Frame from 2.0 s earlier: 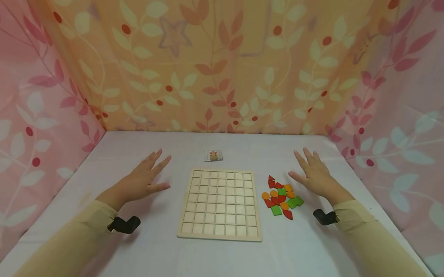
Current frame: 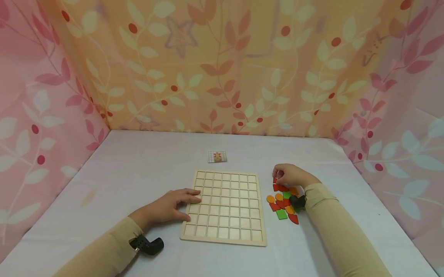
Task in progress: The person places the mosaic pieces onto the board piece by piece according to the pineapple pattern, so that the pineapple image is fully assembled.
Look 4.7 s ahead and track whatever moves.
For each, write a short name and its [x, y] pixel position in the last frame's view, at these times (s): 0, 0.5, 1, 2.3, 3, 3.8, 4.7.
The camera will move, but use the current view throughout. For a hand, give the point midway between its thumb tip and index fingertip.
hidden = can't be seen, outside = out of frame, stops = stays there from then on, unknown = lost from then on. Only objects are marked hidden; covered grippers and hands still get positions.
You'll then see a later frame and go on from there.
red triangle tile: [275, 180] [275, 181] [270, 178] [225, 178] stops
right hand: [274, 181] [274, 182] [270, 177] [223, 177] [225, 175] [265, 174] [275, 188]

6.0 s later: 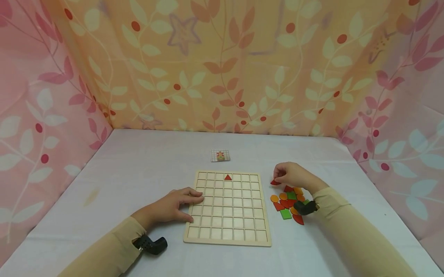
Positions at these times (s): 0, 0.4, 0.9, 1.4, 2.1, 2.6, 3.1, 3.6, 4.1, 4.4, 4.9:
red quarter-circle tile: [275, 182] [267, 179] [251, 179] [232, 179] [219, 184] stops
right hand: [275, 181] [262, 178] [249, 178] [231, 178] [218, 183] [219, 181] [218, 180] [217, 183] stops

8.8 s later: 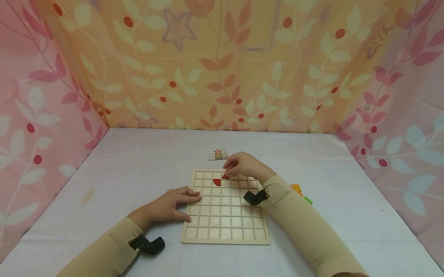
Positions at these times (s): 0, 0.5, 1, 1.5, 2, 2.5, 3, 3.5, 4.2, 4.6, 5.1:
orange square tile: [296, 187] [296, 187] [296, 187] [296, 187] [296, 188] [296, 190] [296, 190] [297, 191] [266, 179] [241, 176] [227, 180]
right hand: [224, 172] [255, 167] [281, 170] [294, 182] [295, 188] [295, 190] [294, 191] [296, 190] [265, 177] [240, 174] [227, 178]

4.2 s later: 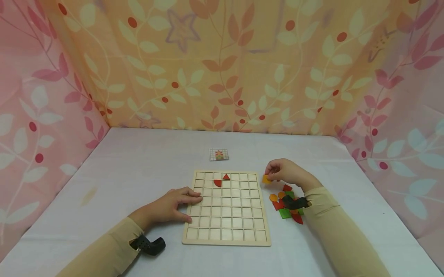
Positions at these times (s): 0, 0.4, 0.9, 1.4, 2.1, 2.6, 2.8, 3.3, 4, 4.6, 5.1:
orange square tile: [267, 180] [242, 177] [228, 180] [226, 183] stops
red quarter-circle tile: [287, 189] [287, 189] [287, 189] [287, 189] [287, 189] [287, 189] [287, 189] [287, 189] [286, 187] [285, 187] [272, 180]
right hand: [266, 178] [241, 175] [228, 179] [225, 182] [227, 182] [250, 175] [259, 177] [280, 181] [286, 189] [285, 190] [272, 184]

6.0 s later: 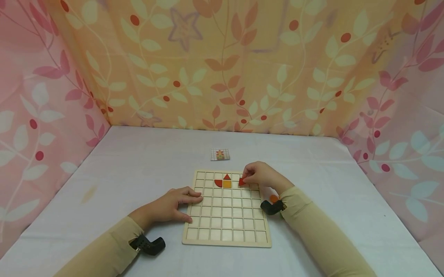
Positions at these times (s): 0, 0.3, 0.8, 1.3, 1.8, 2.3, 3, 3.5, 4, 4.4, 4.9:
right hand: [242, 181] [237, 181] [235, 183] [236, 185] [236, 184] [245, 179] [274, 183] [284, 191] [293, 200] [291, 205] [290, 207]

